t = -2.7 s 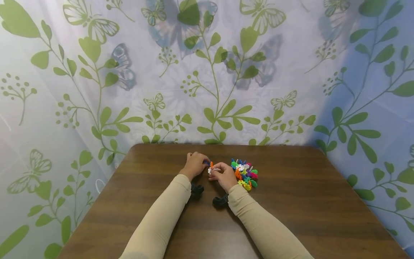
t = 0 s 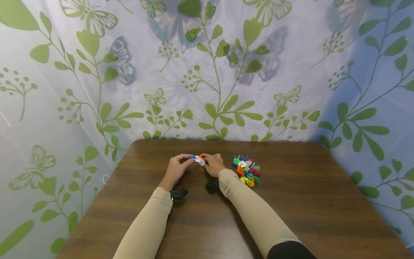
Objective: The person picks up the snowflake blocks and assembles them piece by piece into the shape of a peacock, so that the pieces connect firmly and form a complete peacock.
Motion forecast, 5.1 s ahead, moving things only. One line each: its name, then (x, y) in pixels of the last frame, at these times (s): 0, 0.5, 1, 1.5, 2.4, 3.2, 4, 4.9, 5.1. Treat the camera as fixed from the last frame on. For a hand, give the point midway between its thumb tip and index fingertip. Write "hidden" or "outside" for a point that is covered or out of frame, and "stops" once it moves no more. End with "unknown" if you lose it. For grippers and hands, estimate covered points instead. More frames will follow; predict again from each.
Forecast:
white and orange snowflake block piece: (200, 160) (202, 163) (206, 174) stops
blue snowflake block: (193, 157) (194, 158) (203, 165) stops
red snowflake block: (202, 156) (212, 168) (209, 165) (209, 166) (205, 162) (207, 164) stops
large multicolored snowflake block assembly: (246, 170) (246, 170) (246, 170) (246, 170) (246, 170) (242, 172) (245, 181) (246, 181) (244, 178)
left hand: (197, 158) (198, 159) (207, 166) (208, 167) (204, 164) (206, 165) stops
right hand: (205, 163) (213, 169) (212, 165) (212, 167) (235, 161) (247, 165) (245, 173) (251, 177) (247, 177)

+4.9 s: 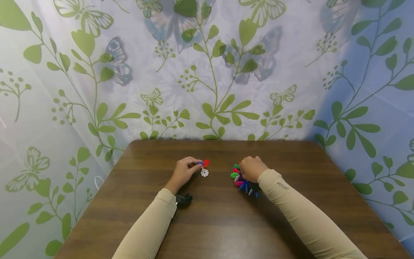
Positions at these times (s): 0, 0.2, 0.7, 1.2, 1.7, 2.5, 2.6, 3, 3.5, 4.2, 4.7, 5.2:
white and orange snowflake block piece: (204, 172) (204, 172) (205, 172) (214, 177) (215, 179) (214, 180) (213, 180) (214, 180) (214, 181) (213, 177) (223, 183) (223, 183)
blue snowflake block: (201, 163) (200, 163) (201, 163) (210, 168) (213, 170) (213, 171) (213, 170) (213, 170) (212, 171) (209, 168) (224, 175) (224, 176)
red snowflake block: (206, 163) (206, 164) (206, 164) (215, 168) (218, 170) (218, 171) (218, 171) (218, 172) (217, 172) (214, 168) (223, 171) (223, 171)
large multicolored snowflake block assembly: (243, 180) (241, 177) (236, 173) (234, 169) (229, 172) (226, 173) (226, 172) (225, 173) (225, 174) (220, 164) (223, 166) (223, 166)
left hand: (205, 164) (205, 165) (206, 165) (215, 169) (218, 170) (218, 171) (218, 171) (218, 171) (217, 172) (214, 169) (214, 172) (209, 165)
right hand: (248, 175) (244, 176) (239, 169) (238, 165) (232, 167) (230, 169) (229, 169) (228, 170) (229, 170) (226, 173) (241, 167) (240, 168)

